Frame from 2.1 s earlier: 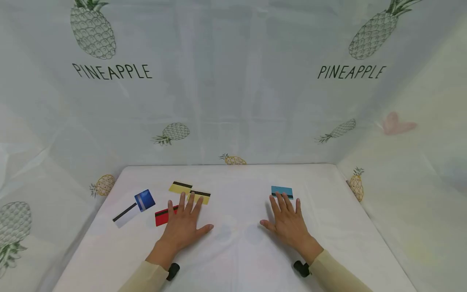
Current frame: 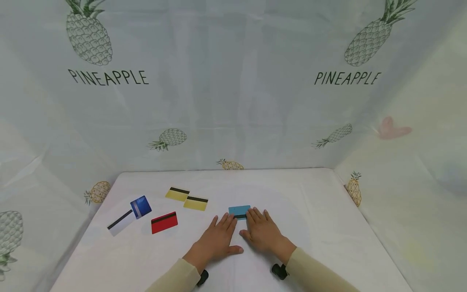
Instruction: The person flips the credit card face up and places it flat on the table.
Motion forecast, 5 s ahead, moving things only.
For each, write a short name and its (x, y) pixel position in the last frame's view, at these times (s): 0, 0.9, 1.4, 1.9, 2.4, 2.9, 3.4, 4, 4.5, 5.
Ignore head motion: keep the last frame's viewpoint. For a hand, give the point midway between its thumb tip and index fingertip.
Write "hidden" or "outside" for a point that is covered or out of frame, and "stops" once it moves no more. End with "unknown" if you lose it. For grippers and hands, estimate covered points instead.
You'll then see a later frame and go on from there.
left hand: (241, 238) (229, 226) (231, 220) (230, 221) (231, 221) (229, 220) (230, 217) (234, 217) (240, 220) (241, 220)

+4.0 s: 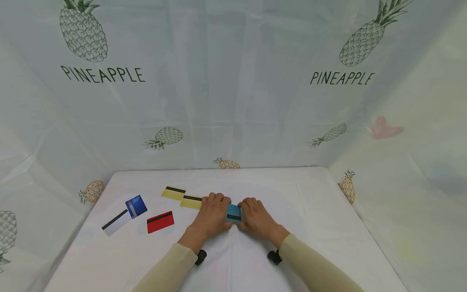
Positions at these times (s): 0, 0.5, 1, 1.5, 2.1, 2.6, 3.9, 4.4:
light blue credit card: (233, 213) (236, 214) (236, 214) (236, 214) (240, 213) (241, 212) (244, 210) (257, 204)
left hand: (231, 216) (237, 218) (237, 218) (234, 216) (234, 216) (234, 215) (242, 229) (256, 224)
right hand: (239, 218) (235, 219) (236, 220) (243, 216) (248, 217) (251, 215) (249, 224) (261, 219)

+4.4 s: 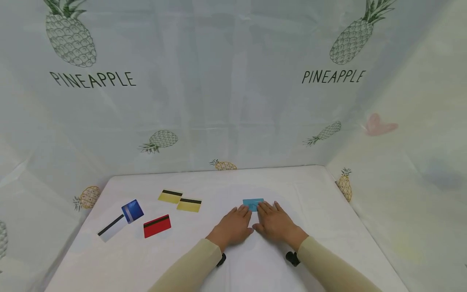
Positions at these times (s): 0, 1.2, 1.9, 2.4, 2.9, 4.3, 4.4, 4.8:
light blue credit card: (253, 204) (269, 200) (278, 199) stops
yellow credit card: (189, 205) (189, 205) (189, 205) (188, 205) (194, 210) (220, 220) stops
left hand: (253, 224) (266, 219) (232, 218) (187, 221) (193, 228) (220, 238) (216, 233) (213, 223)
right hand: (258, 219) (270, 214) (279, 211) (280, 212) (280, 213) (234, 221) (231, 221) (227, 223)

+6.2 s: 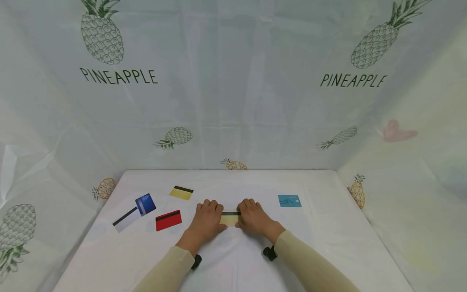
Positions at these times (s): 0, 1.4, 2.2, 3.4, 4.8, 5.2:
left hand: (224, 222) (229, 219) (235, 221) (228, 220) stops

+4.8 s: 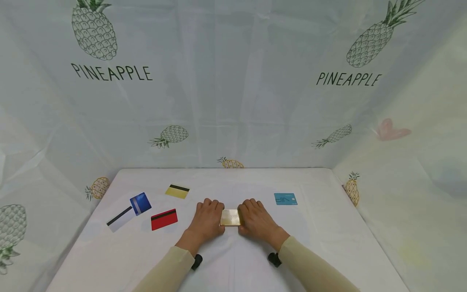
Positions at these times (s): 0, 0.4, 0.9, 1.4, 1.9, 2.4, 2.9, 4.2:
yellow credit card: (230, 217) (231, 217) (230, 217) (229, 217) (229, 218) (239, 217) (253, 215) (283, 215)
left hand: (223, 221) (223, 221) (222, 221) (222, 224) (223, 229) (235, 232) (249, 230) (277, 230)
right hand: (241, 220) (241, 221) (241, 221) (241, 222) (232, 230) (244, 231) (255, 229) (282, 228)

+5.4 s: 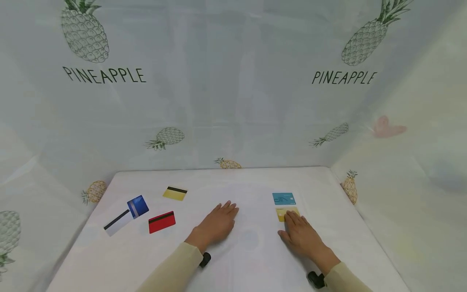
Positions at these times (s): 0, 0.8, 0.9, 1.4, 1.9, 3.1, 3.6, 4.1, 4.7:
yellow credit card: (175, 194) (175, 194) (175, 194) (182, 197) (199, 205) (212, 215) (217, 217) stops
left hand: (236, 218) (177, 205) (177, 206) (184, 212) (203, 224) (216, 236) (222, 238) (225, 237) (214, 224)

